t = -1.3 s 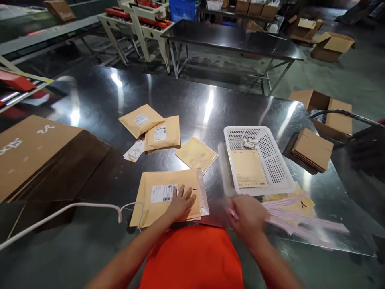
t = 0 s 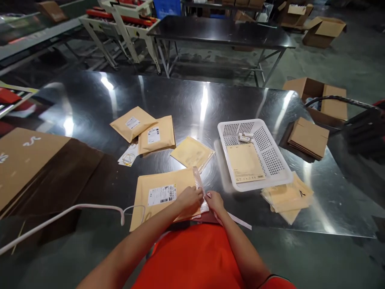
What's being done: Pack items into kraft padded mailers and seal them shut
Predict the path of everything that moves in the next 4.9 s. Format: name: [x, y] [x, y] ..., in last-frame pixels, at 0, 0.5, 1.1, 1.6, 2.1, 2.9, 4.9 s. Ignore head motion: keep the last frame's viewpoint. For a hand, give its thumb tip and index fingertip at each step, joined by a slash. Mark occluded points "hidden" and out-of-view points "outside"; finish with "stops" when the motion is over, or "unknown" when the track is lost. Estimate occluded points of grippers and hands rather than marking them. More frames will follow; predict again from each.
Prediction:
labeled kraft padded mailer: [168, 195] [168, 196] [170, 197] [170, 197] [169, 197] [168, 197] [147, 136]
bunch of pink adhesive liner strips: [239, 221] [238, 221] [235, 213] [236, 209] [225, 202] [223, 204] hidden
left hand: [200, 201]/[199, 200] [195, 200]/[194, 201] [185, 201]/[188, 187] [196, 205]/[196, 190] [190, 204]/[188, 188] [190, 210]/[188, 189] unknown
right hand: [206, 196]/[206, 199] [206, 196]/[205, 199] [202, 199]/[201, 201] [203, 199]/[203, 202] [194, 202]/[195, 201] [192, 202]/[192, 203] unknown

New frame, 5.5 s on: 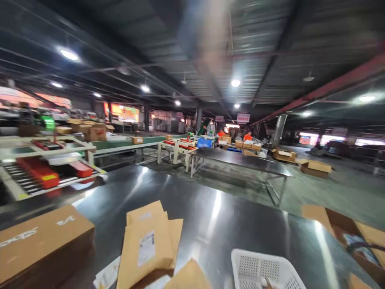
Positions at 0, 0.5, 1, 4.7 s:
plastic-wrapped yellow packet: [189, 279] [189, 279] outside outside

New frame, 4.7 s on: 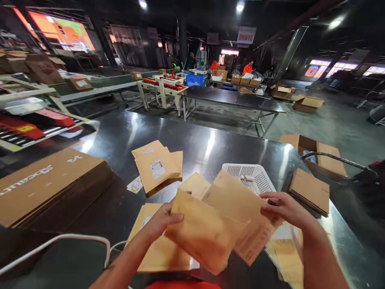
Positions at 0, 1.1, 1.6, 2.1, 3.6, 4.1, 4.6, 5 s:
labeled kraft padded mailer: [158, 242] [158, 242] [161, 227] [158, 229] [157, 236] [164, 233] stops
plastic-wrapped yellow packet: [202, 230] [200, 239] [217, 244] hidden hidden hidden hidden hidden
printed kraft card: [244, 213] [230, 254] hidden hidden hidden hidden hidden hidden
bunch of pink adhesive liner strips: [297, 245] hidden outside hidden hidden [239, 263] [229, 242] [242, 260]
left hand: [184, 217]/[190, 213] [180, 225]/[178, 212] [188, 250]/[189, 252] [177, 266]/[179, 267] [194, 238]/[196, 245] [182, 252]/[191, 230] [184, 262]/[190, 237] [184, 255]/[191, 234]
right hand: [260, 206]/[257, 201] [222, 240]/[221, 235] [229, 238]/[228, 231] unknown

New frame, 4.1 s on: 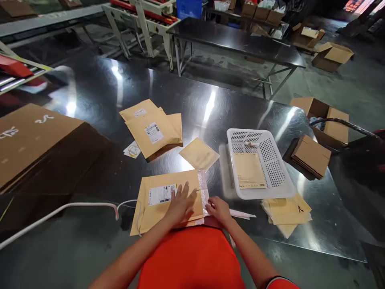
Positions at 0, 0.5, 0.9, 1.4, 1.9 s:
bunch of pink adhesive liner strips: [239, 214] [236, 204] [242, 213] [225, 205] [219, 184]
left hand: [189, 206]/[196, 190] [191, 212]/[195, 195] [191, 207]/[196, 193] [192, 203]/[192, 188] [179, 217]/[188, 188]
right hand: [207, 205]/[208, 203] [255, 189]/[246, 190] [208, 195]/[210, 198] [195, 197]/[195, 200] [192, 174]/[191, 173]

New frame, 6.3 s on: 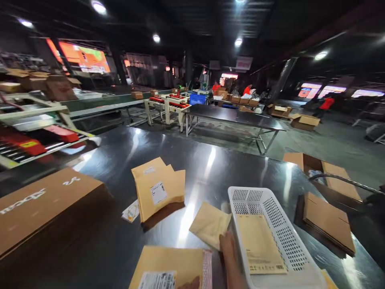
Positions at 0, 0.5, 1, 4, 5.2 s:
labeled kraft padded mailer: [171, 271] [171, 271] [171, 271] outside [165, 282]
plastic-wrapped yellow packet: hidden [204, 255] [171, 271] outside hidden

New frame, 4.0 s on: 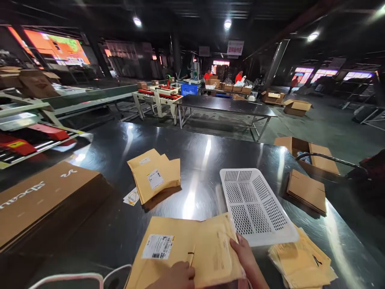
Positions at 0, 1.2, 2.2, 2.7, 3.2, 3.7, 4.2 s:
labeled kraft padded mailer: [168, 251] [168, 244] [166, 248] stops
bunch of pink adhesive liner strips: hidden hidden hidden [237, 275] [222, 257] [231, 271] [217, 225]
left hand: outside/[194, 288] [194, 251]/[198, 244] [178, 263]/[187, 244] [177, 264]/[188, 240] [176, 264]/[182, 234] stops
right hand: [228, 239]/[225, 237] [194, 246]/[190, 251] unknown

